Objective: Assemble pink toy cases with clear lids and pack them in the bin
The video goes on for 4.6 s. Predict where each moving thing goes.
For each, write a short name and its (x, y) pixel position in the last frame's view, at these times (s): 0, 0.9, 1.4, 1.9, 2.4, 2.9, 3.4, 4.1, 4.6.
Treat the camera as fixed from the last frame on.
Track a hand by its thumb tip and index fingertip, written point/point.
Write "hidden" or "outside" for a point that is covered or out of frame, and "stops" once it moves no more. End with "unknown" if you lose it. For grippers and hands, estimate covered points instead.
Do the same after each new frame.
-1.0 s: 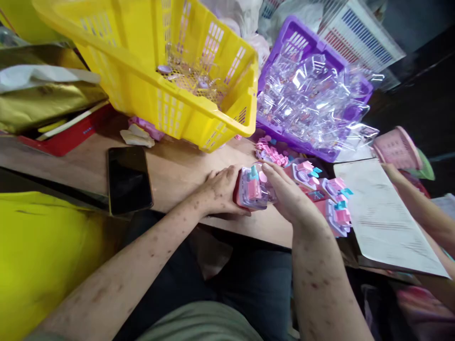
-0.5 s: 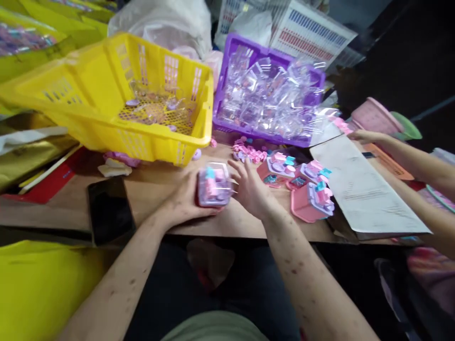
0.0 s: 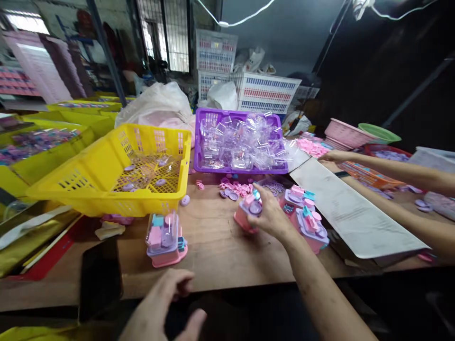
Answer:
pink toy case: (249, 212) (238, 241) (242, 241) (209, 241) (222, 244) (237, 241) stops
clear plastic lid: hidden hidden (209, 102) (255, 259) (242, 240) (228, 236) (227, 238) stops
left hand: (186, 303)/(181, 272) (220, 252)/(222, 226) (222, 253)/(224, 225) (252, 290)/(233, 231) (227, 264)/(211, 219) (237, 273)/(222, 226) (234, 273)/(219, 226) (233, 271)/(219, 227) (234, 270)/(220, 230)
right hand: (248, 215)/(250, 187) (214, 130)/(208, 124) (207, 85)/(209, 93) unknown

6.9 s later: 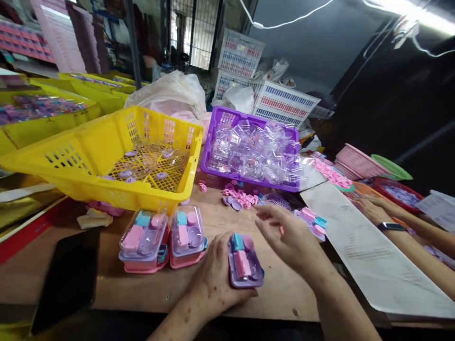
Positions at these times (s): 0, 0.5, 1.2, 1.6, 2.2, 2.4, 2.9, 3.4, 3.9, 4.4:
pink toy case: (245, 261) (251, 265) (251, 265) (251, 264) (249, 262) (248, 260) (252, 263) (254, 258) stops
clear plastic lid: hidden hidden (219, 157) (231, 143) (247, 239) (243, 242) (242, 259) (235, 257) (236, 255) (243, 258)
left hand: (253, 294)/(235, 234) (252, 303)/(236, 233) (253, 307)/(237, 235) (252, 306)/(238, 236) (253, 300)/(235, 233) (254, 301)/(235, 231) (255, 298)/(236, 234) (253, 295)/(231, 230) (250, 291)/(232, 235) (256, 299)/(233, 236)
right hand: (253, 219)/(249, 210) (210, 152)/(213, 153) (215, 167)/(223, 155) (230, 135)/(231, 144) (260, 254)/(242, 225) (240, 242)/(232, 223) (237, 269)/(221, 239) (232, 258)/(224, 224) (231, 260)/(227, 229) (232, 248)/(235, 223)

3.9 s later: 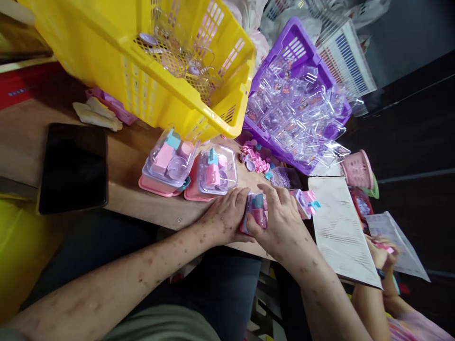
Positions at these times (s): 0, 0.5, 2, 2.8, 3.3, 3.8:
right hand: (251, 212)/(256, 185) (255, 203)/(259, 182) (250, 203)/(263, 189) (261, 200)/(256, 186) (251, 221)/(254, 190) (251, 223)/(255, 191)

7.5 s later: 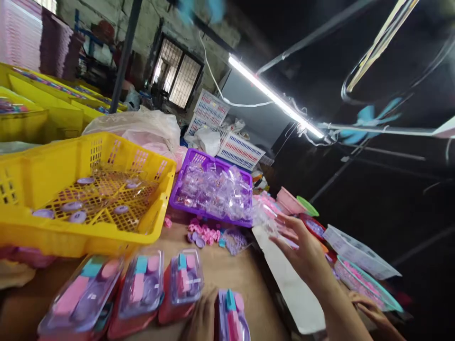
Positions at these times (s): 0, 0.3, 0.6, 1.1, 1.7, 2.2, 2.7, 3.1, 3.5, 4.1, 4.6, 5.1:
pink toy case: (232, 317) (233, 332) (235, 337) (227, 327) (223, 319) (225, 319) (224, 321) (225, 325) (229, 320) (225, 321) (226, 325) (228, 327)
clear plastic lid: (272, 224) (256, 318) (253, 317) (232, 317) (228, 312) (231, 312) (229, 314) (228, 317) (231, 313) (227, 315) (230, 318) (235, 318)
left hand: (224, 335)/(220, 289) outside/(224, 293) outside/(225, 295) outside/(223, 291) outside/(220, 288) outside/(220, 290) outside/(220, 291) outside/(220, 291) outside/(222, 292) outside/(220, 294) outside/(220, 294) (223, 312)/(226, 301)
right hand: (269, 234)/(276, 214) outside/(256, 302) (246, 324)/(248, 287) (228, 317)/(227, 276) (226, 305)/(221, 274) (225, 313)/(221, 285) (223, 313)/(221, 285) (222, 310)/(218, 286) (221, 322)/(219, 285) (221, 325)/(217, 288) (223, 326)/(221, 287) (231, 301)/(236, 272)

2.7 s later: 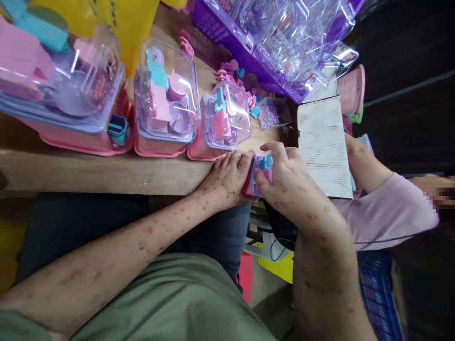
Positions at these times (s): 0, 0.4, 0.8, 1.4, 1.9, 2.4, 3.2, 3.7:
pink toy case: (259, 175) (259, 178) (266, 177) (260, 176) (260, 177) (264, 179) stops
clear plastic lid: (264, 171) (265, 174) (275, 172) (267, 172) stops
left hand: (252, 197)/(256, 153) (253, 200)/(256, 153) (255, 197)/(259, 154) (250, 198)/(257, 155) (252, 200)/(256, 155) (259, 169)/(261, 162) (256, 168)/(257, 157) (251, 205)/(256, 151)
right hand: (259, 170)/(260, 148) (261, 167)/(258, 148) (261, 176)/(265, 146) (258, 177)/(260, 149) (259, 178)/(263, 149) (281, 163)/(284, 141) (272, 169)/(275, 158) (284, 162)/(271, 149)

